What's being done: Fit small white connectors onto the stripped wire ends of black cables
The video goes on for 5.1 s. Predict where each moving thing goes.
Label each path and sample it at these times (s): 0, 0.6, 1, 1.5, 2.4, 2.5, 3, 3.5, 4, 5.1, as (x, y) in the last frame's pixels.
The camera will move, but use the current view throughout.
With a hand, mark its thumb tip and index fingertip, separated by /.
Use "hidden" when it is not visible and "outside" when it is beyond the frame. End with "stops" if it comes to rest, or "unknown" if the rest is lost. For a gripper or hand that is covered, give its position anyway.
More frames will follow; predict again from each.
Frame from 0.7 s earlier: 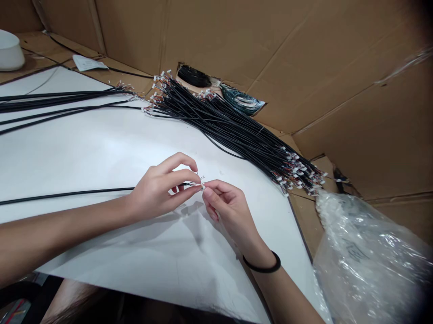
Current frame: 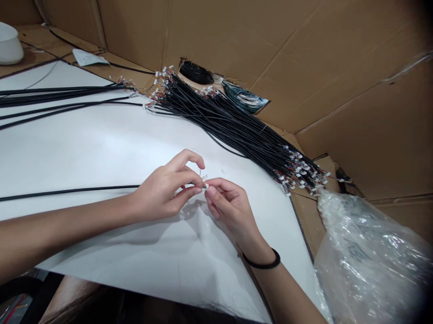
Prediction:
black cable: (104, 188) (105, 188) (103, 186) (105, 184) (106, 181) (106, 182) (105, 181) (104, 181) (100, 182) (92, 176)
right hand: (206, 186)/(201, 187) (205, 188)/(203, 188) (205, 188)/(205, 192) (207, 187)/(207, 190) (207, 188)/(206, 189) (207, 189)/(207, 189) (207, 190)/(206, 190) (206, 189)/(205, 189) (205, 186)/(200, 187) (199, 192)/(201, 201)

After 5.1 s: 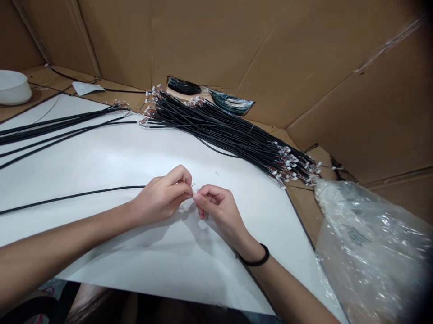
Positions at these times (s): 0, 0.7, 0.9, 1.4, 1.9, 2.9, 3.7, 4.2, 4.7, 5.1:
black cable: (97, 191) (101, 199) (101, 199) (104, 198) (105, 198) (112, 199) stops
left hand: (187, 191)/(191, 198) (193, 193)/(192, 197) (190, 196)/(191, 195) (187, 203)/(195, 186) (191, 206)/(193, 196) (196, 197)/(192, 194) (184, 197)/(193, 189) (184, 196)/(194, 190) (188, 196)/(194, 190) (191, 196)/(194, 190)
right hand: (192, 194)/(196, 203) (195, 198)/(197, 195) (196, 199)/(193, 193) (198, 192)/(196, 196) (199, 189)/(196, 195) (200, 192)/(195, 199) (203, 196)/(194, 200) (201, 195)/(194, 199) stops

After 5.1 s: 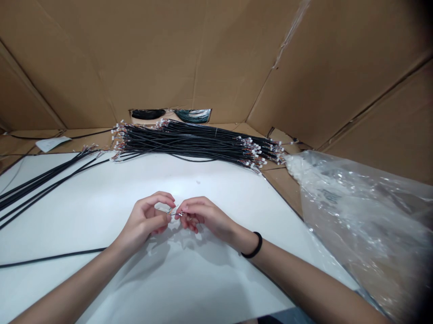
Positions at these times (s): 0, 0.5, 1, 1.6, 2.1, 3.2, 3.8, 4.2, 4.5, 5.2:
left hand: (173, 216)/(175, 209) (171, 211)/(171, 210) (169, 210)/(175, 212) (178, 215)/(175, 217) (177, 221)/(176, 222) (168, 213)/(173, 217) (168, 215)/(175, 219) stops
right hand: (182, 209)/(177, 219) (180, 212)/(177, 219) (177, 214)/(177, 222) (176, 207)/(180, 223) (177, 203)/(179, 214) (180, 206)/(186, 217) (180, 207)/(185, 218) stops

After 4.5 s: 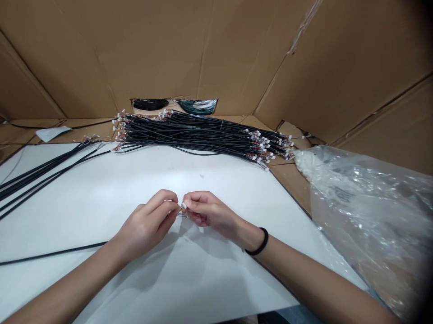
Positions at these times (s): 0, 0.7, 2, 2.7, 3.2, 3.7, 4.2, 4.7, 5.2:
black cable: (89, 246) (90, 252) (90, 248) (91, 250) (90, 248) (92, 247) (90, 247) (76, 253) (80, 251)
left hand: (172, 209)/(178, 213) (177, 206)/(178, 215) (170, 208)/(177, 210) (173, 207)/(177, 212) (170, 206)/(173, 211) (171, 206)/(173, 212) (173, 206)/(174, 213) (174, 207)/(179, 208) (175, 218)/(179, 218)

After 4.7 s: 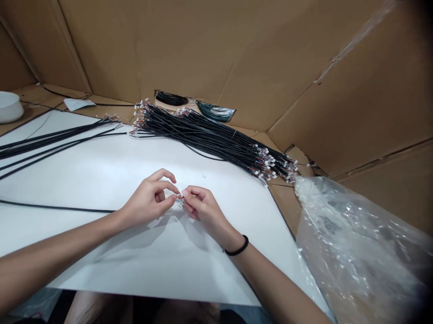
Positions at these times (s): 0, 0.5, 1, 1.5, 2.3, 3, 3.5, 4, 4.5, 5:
black cable: (88, 210) (92, 208) (99, 206) (106, 205) (105, 208) (107, 207) (108, 203) stops
left hand: (175, 195)/(179, 197) (174, 204)/(178, 204) (178, 206)/(176, 208) (180, 203)/(178, 205) (177, 199)/(175, 207) (178, 195)/(175, 201) stops

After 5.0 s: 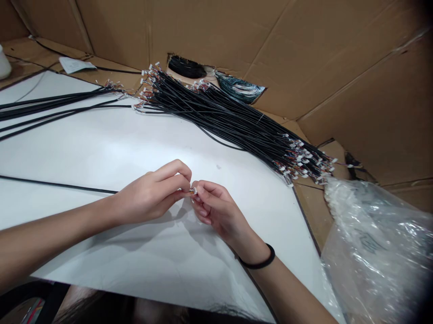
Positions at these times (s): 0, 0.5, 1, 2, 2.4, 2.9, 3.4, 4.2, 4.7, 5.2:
black cable: (95, 190) (95, 191) (90, 195) (90, 197) (88, 197) (90, 200) (91, 202) (91, 199) (92, 201) (89, 202)
right hand: (196, 184)/(196, 200) (196, 185)/(196, 199) (195, 186)/(195, 199) (194, 186)/(197, 203) (192, 188)/(195, 203) (191, 189)/(192, 203) (188, 191)/(190, 205) (192, 188)/(191, 201) (190, 187)/(190, 201) (187, 188)/(186, 202)

